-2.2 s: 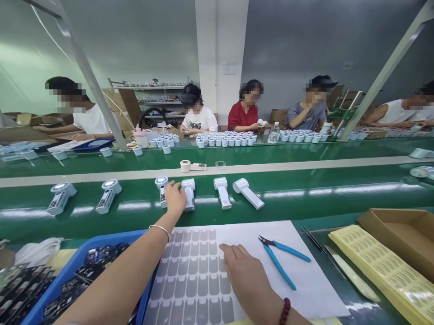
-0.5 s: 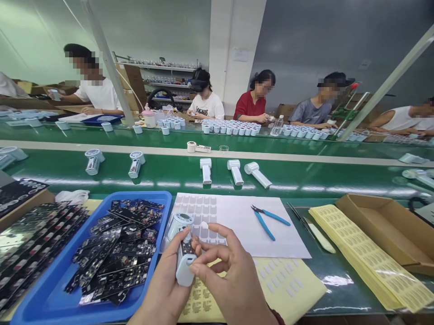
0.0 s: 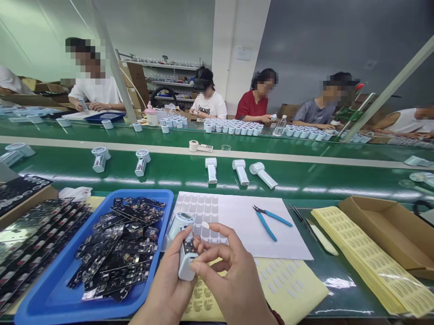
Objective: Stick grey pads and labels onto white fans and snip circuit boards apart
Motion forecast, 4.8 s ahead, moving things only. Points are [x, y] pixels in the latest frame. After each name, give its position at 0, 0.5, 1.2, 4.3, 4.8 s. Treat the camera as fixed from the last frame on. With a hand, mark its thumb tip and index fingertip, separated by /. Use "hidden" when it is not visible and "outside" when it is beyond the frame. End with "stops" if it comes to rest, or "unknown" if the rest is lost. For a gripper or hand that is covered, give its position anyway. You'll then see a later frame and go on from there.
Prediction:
white handheld fan: [184, 246] [182, 254] [178, 264] [214, 165] [214, 165]
white handheld fan: [142, 162] [142, 162] [142, 162] [185, 151] [184, 186]
left hand: [193, 229]/[191, 236] [191, 244]/[191, 244] [195, 263]/[194, 254] [184, 157]/[181, 160] unknown
right hand: [196, 268]/[205, 227] [212, 245]/[215, 232] [216, 256]/[217, 264] unknown

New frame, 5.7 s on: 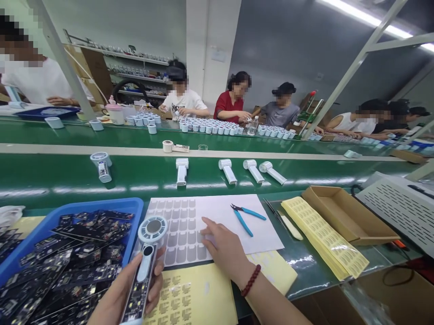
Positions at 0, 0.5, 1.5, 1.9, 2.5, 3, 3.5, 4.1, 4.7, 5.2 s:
white handheld fan: [144, 269] [151, 257] [154, 261] [155, 262] [158, 264] [147, 290] [149, 289] [166, 256] [179, 217] [187, 172]
left hand: [152, 259]/[159, 256] [156, 250]/[161, 245] [163, 240]/[165, 242] [167, 241]/[166, 243] [172, 248]/[169, 245] [172, 281]/[169, 270] [175, 283]/[169, 269] [164, 238]/[170, 232] [189, 238]/[186, 215] [179, 166]/[173, 164]
right hand: [206, 242]/[199, 219] [196, 242]/[200, 218] [168, 284]/[174, 241] [169, 285]/[174, 243] [146, 306]/[176, 232] [189, 276]/[190, 284] [191, 283]/[194, 293] [167, 286]/[171, 293] [209, 228]/[203, 227] [209, 248]/[200, 239]

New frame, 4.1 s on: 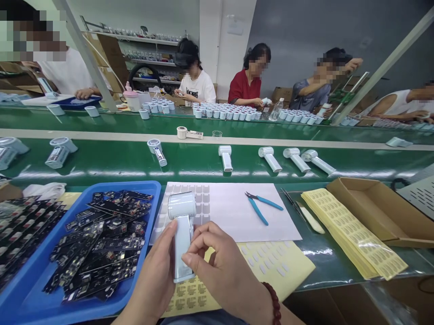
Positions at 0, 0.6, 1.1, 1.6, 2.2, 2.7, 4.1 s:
white handheld fan: [182, 235] [195, 200] [202, 155] stops
white handheld fan: [157, 152] [157, 152] [157, 152] [169, 145] [177, 235] [172, 244] [168, 256]
grey adhesive pad: hidden hidden hidden hidden [190, 280] [174, 273] hidden
left hand: [180, 218]/[185, 213] [203, 220]/[201, 198] [193, 152]/[187, 150] [178, 139]/[176, 141] [184, 226]/[187, 221] [180, 227]/[178, 231] [185, 250]/[187, 246]
right hand: [184, 260]/[188, 267] [223, 212]/[217, 211] [223, 231]/[213, 221] [225, 234]/[214, 219] [196, 269]/[203, 234] [182, 270]/[189, 236] [205, 270]/[210, 278]

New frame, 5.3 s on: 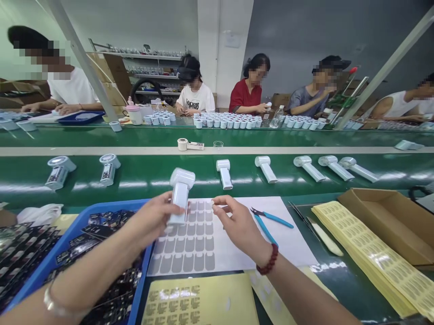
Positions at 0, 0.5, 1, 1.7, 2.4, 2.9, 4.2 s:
white handheld fan: [180, 194] [167, 170] stops
white handheld fan: [108, 168] [108, 168] [127, 194] [171, 255] [166, 272] [173, 277] [176, 268]
grey adhesive pad: hidden hidden hidden [187, 300] [167, 307] [175, 309] hidden
right hand: [213, 207]/[210, 205] [214, 206]/[204, 199] [214, 207]/[205, 197] [190, 289]/[203, 257] [171, 306]/[186, 271] [184, 299]/[207, 237] [185, 298]/[186, 306]

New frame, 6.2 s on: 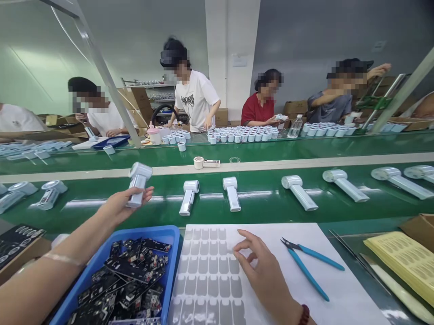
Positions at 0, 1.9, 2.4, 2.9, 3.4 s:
white handheld fan: [138, 184] outside outside outside [205, 315]
left hand: [143, 191]/[147, 189] [208, 305]/[210, 311] outside outside/[216, 314] [200, 290]/[204, 274]
right hand: [239, 249]/[237, 234] outside/[229, 282] outside outside outside

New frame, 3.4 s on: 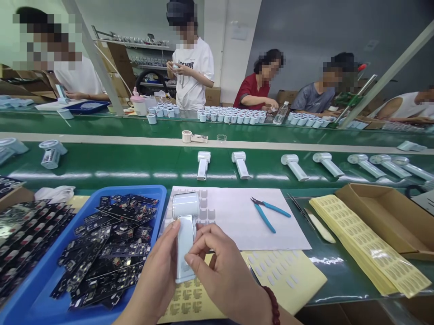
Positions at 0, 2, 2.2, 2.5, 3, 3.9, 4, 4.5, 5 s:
white handheld fan: [185, 235] [182, 163] stops
white handheld fan: [52, 153] [72, 146] [75, 143] [81, 138] [127, 200] [173, 250] [172, 250] [171, 249] [163, 257]
left hand: [182, 222]/[185, 215] [88, 149]/[81, 149] unknown

